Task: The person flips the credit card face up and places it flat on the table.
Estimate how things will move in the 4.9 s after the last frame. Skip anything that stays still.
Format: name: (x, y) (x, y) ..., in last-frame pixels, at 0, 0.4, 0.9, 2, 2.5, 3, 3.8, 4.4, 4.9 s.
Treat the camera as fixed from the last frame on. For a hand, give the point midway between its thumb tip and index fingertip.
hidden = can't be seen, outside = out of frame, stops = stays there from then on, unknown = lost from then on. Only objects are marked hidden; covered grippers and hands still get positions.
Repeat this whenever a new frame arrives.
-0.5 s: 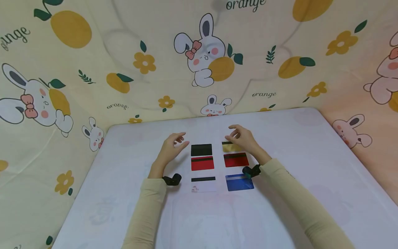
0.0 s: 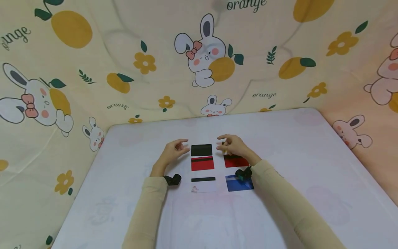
left hand: (192, 145) (195, 147) (196, 149) (197, 149) stops
right hand: (220, 143) (216, 147) (213, 149) (213, 149) (214, 149) (214, 148) (215, 145) (215, 143) (214, 142)

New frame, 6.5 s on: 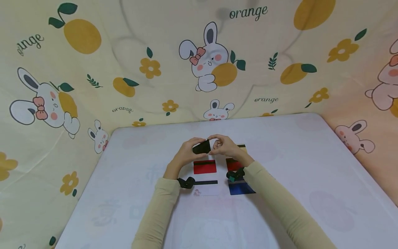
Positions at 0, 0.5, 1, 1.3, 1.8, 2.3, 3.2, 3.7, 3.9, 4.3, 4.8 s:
left hand: (210, 147) (209, 146) (207, 143) (206, 142) (205, 141) (205, 140) (203, 140) (201, 140) (200, 139) (199, 140) (197, 143)

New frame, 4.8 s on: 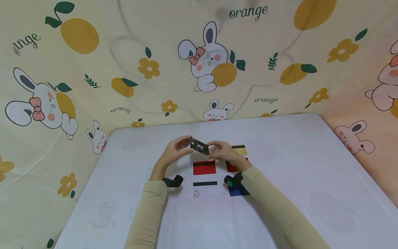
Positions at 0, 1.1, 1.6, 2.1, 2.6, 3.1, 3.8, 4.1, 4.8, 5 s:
left hand: (196, 143) (195, 147) (195, 147) (196, 148) (196, 149) (198, 150) stops

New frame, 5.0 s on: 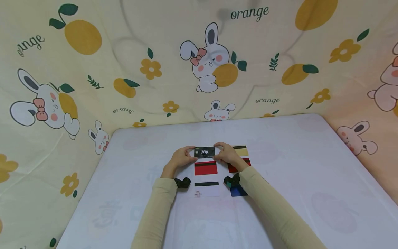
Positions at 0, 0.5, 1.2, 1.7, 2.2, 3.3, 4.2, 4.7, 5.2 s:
left hand: (200, 153) (199, 153) (199, 153) (200, 155) (201, 157) (201, 166) stops
right hand: (217, 152) (217, 152) (217, 151) (219, 152) (218, 155) (217, 166) stops

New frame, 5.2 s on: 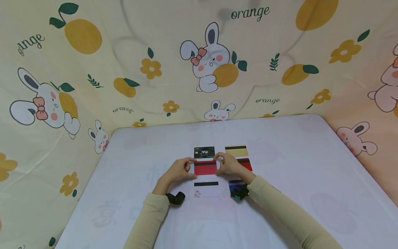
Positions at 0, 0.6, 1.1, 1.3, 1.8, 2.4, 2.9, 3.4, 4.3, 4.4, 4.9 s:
left hand: (200, 169) (201, 168) (201, 168) (201, 168) (201, 168) (201, 168) (202, 169) (204, 170) (205, 169) (205, 168) (207, 163)
right hand: (218, 167) (217, 167) (218, 167) (218, 167) (218, 166) (218, 164) (217, 163) (215, 161) stops

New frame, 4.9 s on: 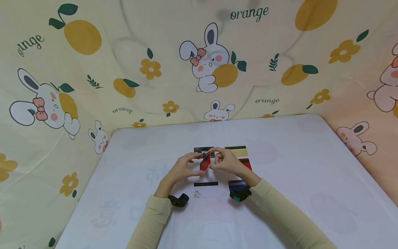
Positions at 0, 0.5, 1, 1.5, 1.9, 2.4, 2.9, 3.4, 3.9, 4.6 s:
right hand: (212, 160) (211, 161) (210, 160) (211, 161) (212, 164) (210, 169) stops

